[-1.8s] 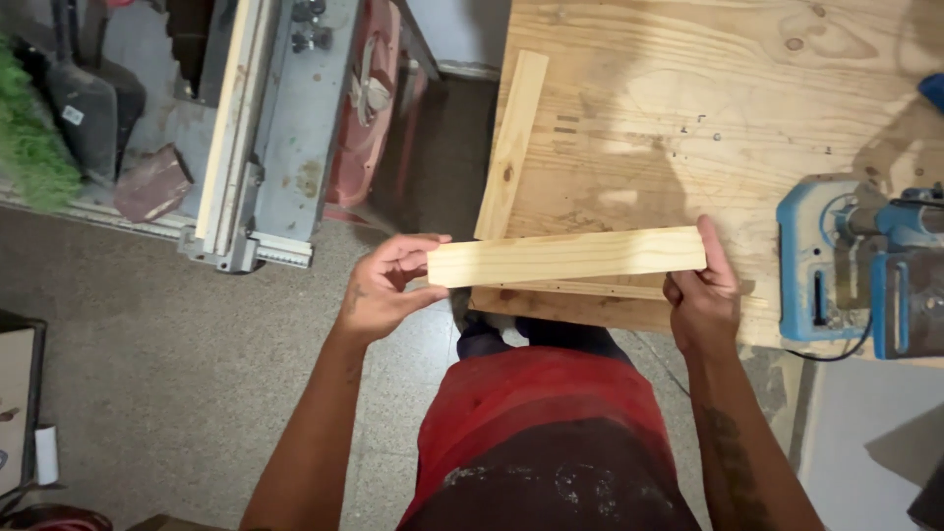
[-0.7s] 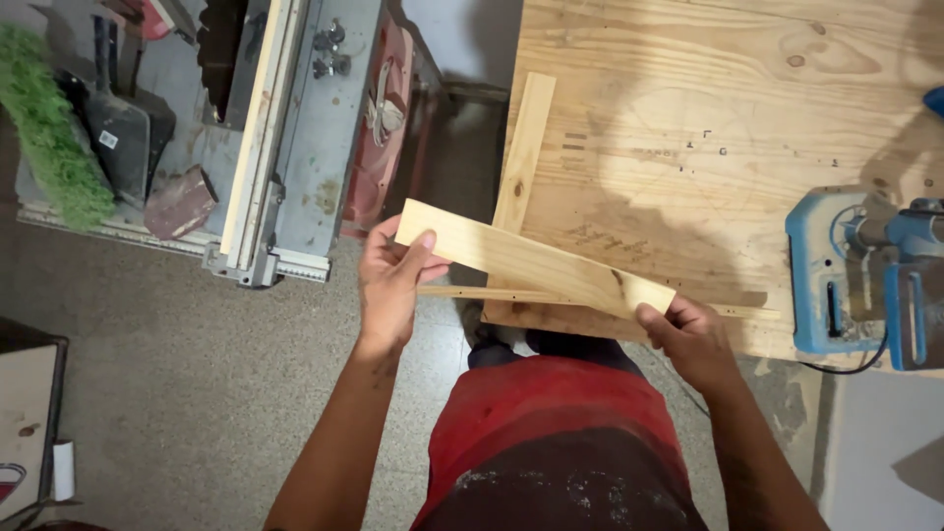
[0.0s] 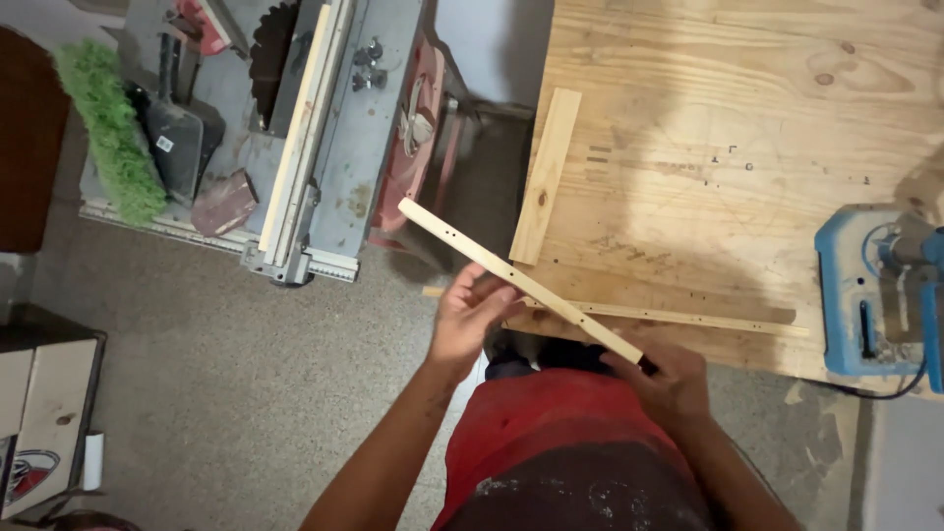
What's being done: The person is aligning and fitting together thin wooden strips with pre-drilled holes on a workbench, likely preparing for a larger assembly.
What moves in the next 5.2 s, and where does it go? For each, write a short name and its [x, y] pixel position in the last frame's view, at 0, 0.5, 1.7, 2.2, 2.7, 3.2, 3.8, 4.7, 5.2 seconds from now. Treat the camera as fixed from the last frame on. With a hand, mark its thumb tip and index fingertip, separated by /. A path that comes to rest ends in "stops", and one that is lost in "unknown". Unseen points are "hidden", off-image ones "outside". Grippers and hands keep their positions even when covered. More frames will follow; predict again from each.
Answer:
short pine slat with drilled edge holes: [519, 280] [513, 288] [448, 189] [447, 189] [444, 184] [450, 171] [442, 182] [441, 188] [440, 191]
left hand: [511, 292]/[499, 257] [553, 314]/[524, 286] [451, 227]/[448, 207] [448, 225]/[447, 207] [452, 221]/[440, 200] [458, 212]/[448, 191] [443, 214]/[438, 195] [441, 239]/[437, 201] [440, 243]/[443, 222]
right hand: [603, 355]/[618, 338] [587, 371]/[595, 345] [479, 347]/[493, 346] [488, 347]/[482, 339] [501, 342]/[499, 336] [477, 303]/[486, 287] [473, 328]/[476, 321] [470, 338]/[481, 325] [466, 341]/[482, 332]

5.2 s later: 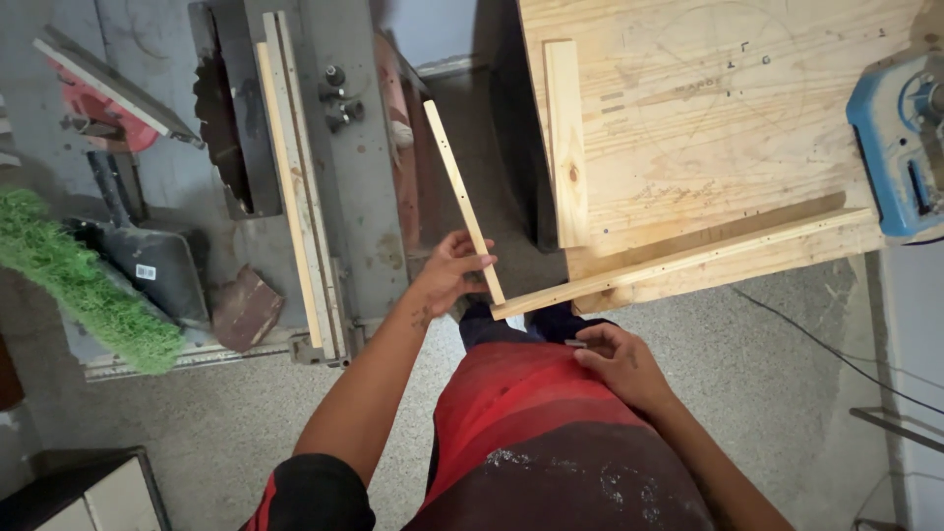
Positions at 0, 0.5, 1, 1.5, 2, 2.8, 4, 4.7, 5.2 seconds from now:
short pine slat with drilled edge holes: [466, 205] [463, 204] [464, 205] [468, 208] [466, 207] [465, 211] [552, 205] [700, 194] [649, 269]
small gray metal bracket: [577, 344] [575, 345] [573, 341] [564, 346] [567, 348] [590, 285] [672, 289] [761, 272] [725, 318]
left hand: [492, 261]/[478, 234] [488, 261]/[472, 233] [490, 263]/[471, 234] [493, 265]/[475, 236] [491, 262]/[472, 235] [554, 268]/[514, 229] [624, 273]/[599, 229] [774, 274]/[728, 239] [731, 301]/[694, 287]
right hand: [574, 358]/[577, 338] [573, 360]/[575, 339] [574, 353]/[563, 325] [565, 358]/[560, 317] [563, 359]/[561, 331] [577, 297]/[604, 288] [641, 292]/[669, 282] [744, 282]/[751, 277] [716, 336]/[717, 317]

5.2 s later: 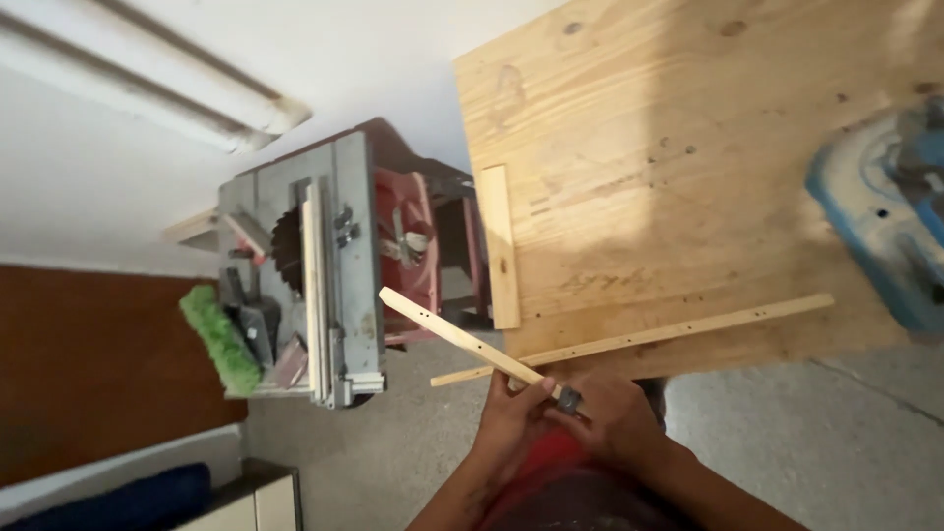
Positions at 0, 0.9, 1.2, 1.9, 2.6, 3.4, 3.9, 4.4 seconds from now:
short pine slat with drilled edge holes: [476, 347] [448, 353] [467, 343] [389, 292] [404, 307] [386, 326] [386, 330] [398, 332]
small gray metal bracket: [568, 400] [578, 384] [549, 368] [493, 375] [442, 381] [440, 376] stops
left hand: [551, 382]/[531, 367] [493, 387]/[484, 359] [489, 407]/[489, 356] [401, 332]/[409, 310] [423, 351]/[424, 327] [430, 349]/[424, 329] [419, 343]/[425, 332] [439, 351]/[443, 337]
right hand: [548, 415]/[568, 399] [562, 401]/[568, 363] [538, 381]/[539, 363] [479, 391]/[477, 390] [431, 394]/[450, 372] [433, 388]/[450, 367] [437, 386]/[453, 369] [438, 379]/[449, 365]

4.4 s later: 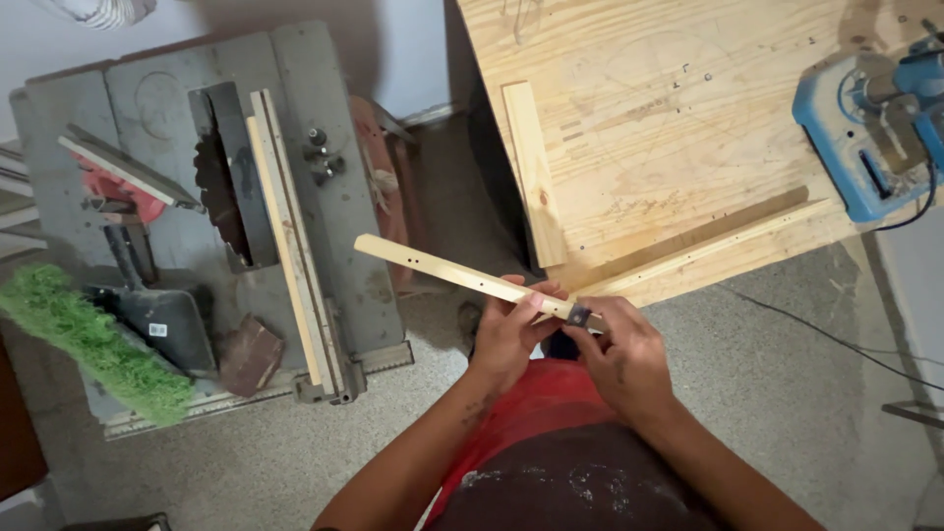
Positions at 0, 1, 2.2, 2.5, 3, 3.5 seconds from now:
short pine slat with drilled edge holes: [476, 282] [433, 229] [442, 231] [442, 233] [450, 228] [451, 229]
left hand: [537, 296]/[522, 281] [464, 257]/[458, 249] [468, 262]/[433, 254] [469, 259]/[434, 255] [470, 255]/[455, 246] [467, 255]/[459, 245]
right hand: [570, 324]/[581, 306] [578, 359]/[576, 375] [574, 372]/[587, 390] [579, 373]/[592, 392] stops

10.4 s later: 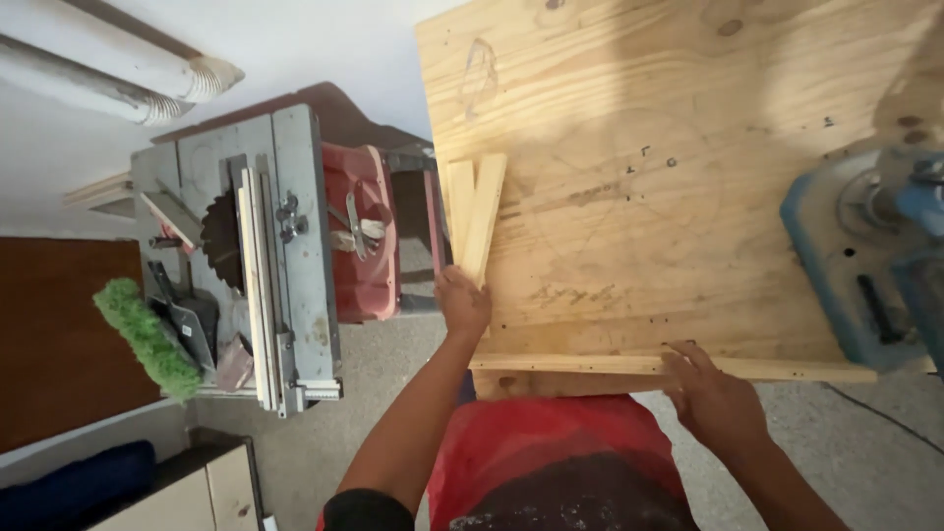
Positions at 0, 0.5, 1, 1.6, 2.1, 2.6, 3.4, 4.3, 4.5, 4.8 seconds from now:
short pine slat with drilled edge holes: [476, 243] [565, 206] [534, 206] [389, 271] [386, 267] [395, 258] [432, 259] [436, 313] [466, 301] [504, 294]
long pine strip with drilled holes: [667, 364] [643, 366] [643, 366] [640, 369] [623, 366] stops
short pine slat with a knot: [460, 236] [544, 206] [554, 216] stops
small gray metal bracket: hidden hidden hidden hidden [489, 367] [472, 396] hidden hidden hidden hidden
left hand: [482, 285]/[461, 273] [551, 261]/[529, 244] [545, 251]/[523, 256] [411, 312]/[405, 296] [421, 337]/[407, 293] [412, 316]/[409, 280] [424, 342]/[431, 286] [371, 283]/[350, 265] [331, 322]/[316, 292] [299, 334]/[301, 293]
right hand: [672, 389]/[667, 356] [654, 369]/[657, 349] [637, 341]/[638, 331] [562, 352]/[563, 343] [474, 388]/[485, 356] [455, 407]/[475, 382] [468, 411]/[472, 402] [482, 386]/[481, 421] [505, 390]/[501, 421] [537, 398]/[524, 421]

